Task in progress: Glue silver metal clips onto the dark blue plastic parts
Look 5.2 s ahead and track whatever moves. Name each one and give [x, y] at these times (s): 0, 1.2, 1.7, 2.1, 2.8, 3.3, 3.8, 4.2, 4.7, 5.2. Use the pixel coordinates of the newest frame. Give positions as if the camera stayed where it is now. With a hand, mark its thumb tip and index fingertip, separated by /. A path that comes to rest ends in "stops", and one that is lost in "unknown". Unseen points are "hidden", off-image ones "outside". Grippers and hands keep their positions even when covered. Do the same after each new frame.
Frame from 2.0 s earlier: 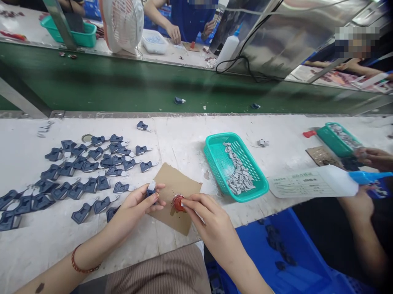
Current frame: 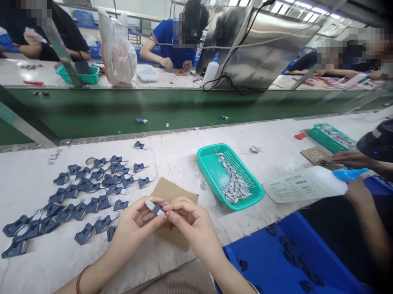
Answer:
dark blue plastic part: [156, 209] [149, 159] stops
dark blue plastic part: [141, 121] [126, 119] [125, 124] [144, 190] [175, 219] [173, 222] [178, 217] [179, 196] [157, 183] hidden
dark blue plastic part: [223, 118] [223, 118] [223, 118] [223, 118] [223, 118] [223, 118] [223, 118] [223, 118] [223, 118] [157, 121]
silver metal clip: hidden hidden [200, 198] [179, 215] [189, 207] [181, 216] [180, 213] [169, 193] hidden hidden
left hand: [167, 217]/[164, 202] [129, 124]/[127, 118] [119, 127]/[125, 125] [143, 185]/[144, 180] [181, 215]/[178, 207] [180, 217]/[178, 208] [178, 215]/[179, 200] [176, 193]/[174, 185] [151, 182]/[153, 179] [157, 129]/[157, 124]
right hand: [167, 212]/[164, 212] [228, 165]/[224, 168] [205, 197]/[199, 199] [182, 215]/[178, 224] [190, 209]/[189, 207] [182, 216]/[182, 221] [181, 214]/[180, 211] [211, 183]/[204, 181] [224, 159]/[218, 161] [222, 168]/[219, 171]

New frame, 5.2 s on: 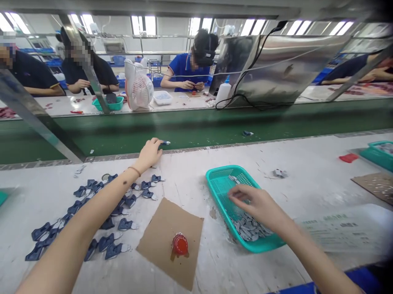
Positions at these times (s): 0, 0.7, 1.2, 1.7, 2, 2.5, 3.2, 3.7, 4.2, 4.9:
dark blue plastic part: [163, 144] [144, 167] [134, 241] [145, 246] [149, 246] [152, 250] [147, 250] hidden hidden hidden
dark blue plastic part: [248, 133] [248, 133] [248, 133] [248, 133] [248, 133] [248, 133] [248, 133] [248, 133] [248, 133] [186, 140]
silver metal clip: hidden hidden [177, 243] [179, 243] [178, 244] [167, 248] [149, 255] hidden hidden hidden
left hand: [164, 150]/[165, 144] [143, 166]/[151, 166] [147, 236]/[151, 228] [158, 245]/[159, 238] [162, 246]/[163, 238] [167, 252]/[167, 242] [154, 253]/[152, 234] unknown
right hand: [232, 194]/[229, 198] [232, 204]/[227, 201] [181, 244]/[175, 248] [181, 246]/[178, 252] [181, 246]/[176, 249] [168, 252]/[166, 250] [190, 235]/[184, 235] [245, 214]/[236, 213] [244, 214]/[235, 215] [255, 212]/[242, 212]

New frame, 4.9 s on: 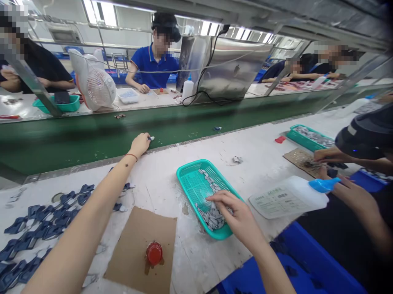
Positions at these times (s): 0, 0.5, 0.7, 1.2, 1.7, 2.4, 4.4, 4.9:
dark blue plastic part: [150, 139] [115, 214] [100, 261] [109, 285] [112, 279] [120, 271] hidden hidden
dark blue plastic part: [217, 128] [217, 128] [217, 128] [217, 128] [217, 128] [217, 128] [217, 128] [156, 142]
silver metal clip: [209, 202] [190, 258] [191, 256] [173, 261] [147, 252] [139, 265] hidden hidden
left hand: [155, 137]/[152, 134] [119, 203]/[121, 197] [108, 248]/[115, 240] [121, 274]/[127, 261] [124, 274]/[129, 261] [135, 268]/[138, 250] unknown
right hand: [216, 200]/[206, 202] [196, 252]/[186, 250] [204, 257]/[189, 246] [176, 262]/[171, 260] [151, 254]/[145, 259] [139, 267]/[141, 259] [201, 208]/[196, 207] [209, 202]/[201, 198]

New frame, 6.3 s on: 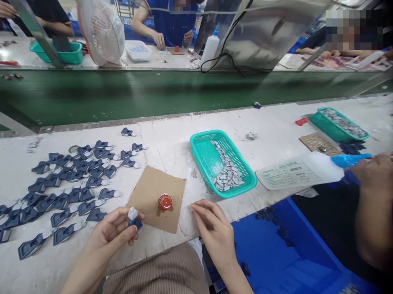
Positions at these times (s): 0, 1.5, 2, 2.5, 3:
dark blue plastic part: [134, 220] [136, 211] [142, 208] [147, 207] [149, 210]
silver metal clip: [192, 209] [163, 199] [167, 199] [162, 206] [164, 210]
left hand: [139, 219]/[139, 213] [147, 214]/[149, 206] [154, 210]/[156, 203] [161, 209]/[162, 200] [160, 212]/[164, 198]
right hand: [197, 211]/[190, 207] [167, 201]/[162, 204] [170, 199]/[166, 200] [163, 206]/[161, 203] [163, 211]/[163, 208]

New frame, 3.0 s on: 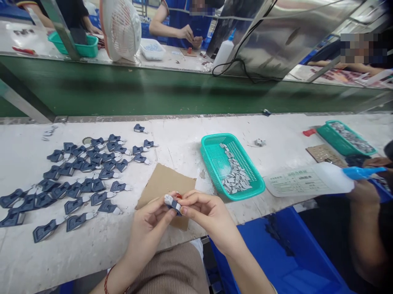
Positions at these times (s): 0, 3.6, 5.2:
pile of dark blue plastic parts: [76, 176] [56, 180] [38, 190]
left hand: [175, 209]/[178, 196] [95, 177]/[97, 157] [82, 187]/[86, 165]

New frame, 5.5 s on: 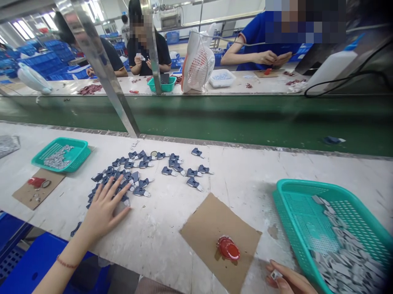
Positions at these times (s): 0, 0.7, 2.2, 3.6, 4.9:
dark blue plastic part: [333, 140] [333, 140] [308, 141] [213, 220] [210, 226]
silver metal clip: hidden hidden hidden [232, 253] [233, 240]
pile of dark blue plastic parts: [115, 185] [121, 180] [125, 174] stops
left hand: [128, 206]/[131, 184] [118, 193]/[125, 180] [289, 144]/[288, 136] [214, 225]/[215, 219] [215, 235]/[219, 230]

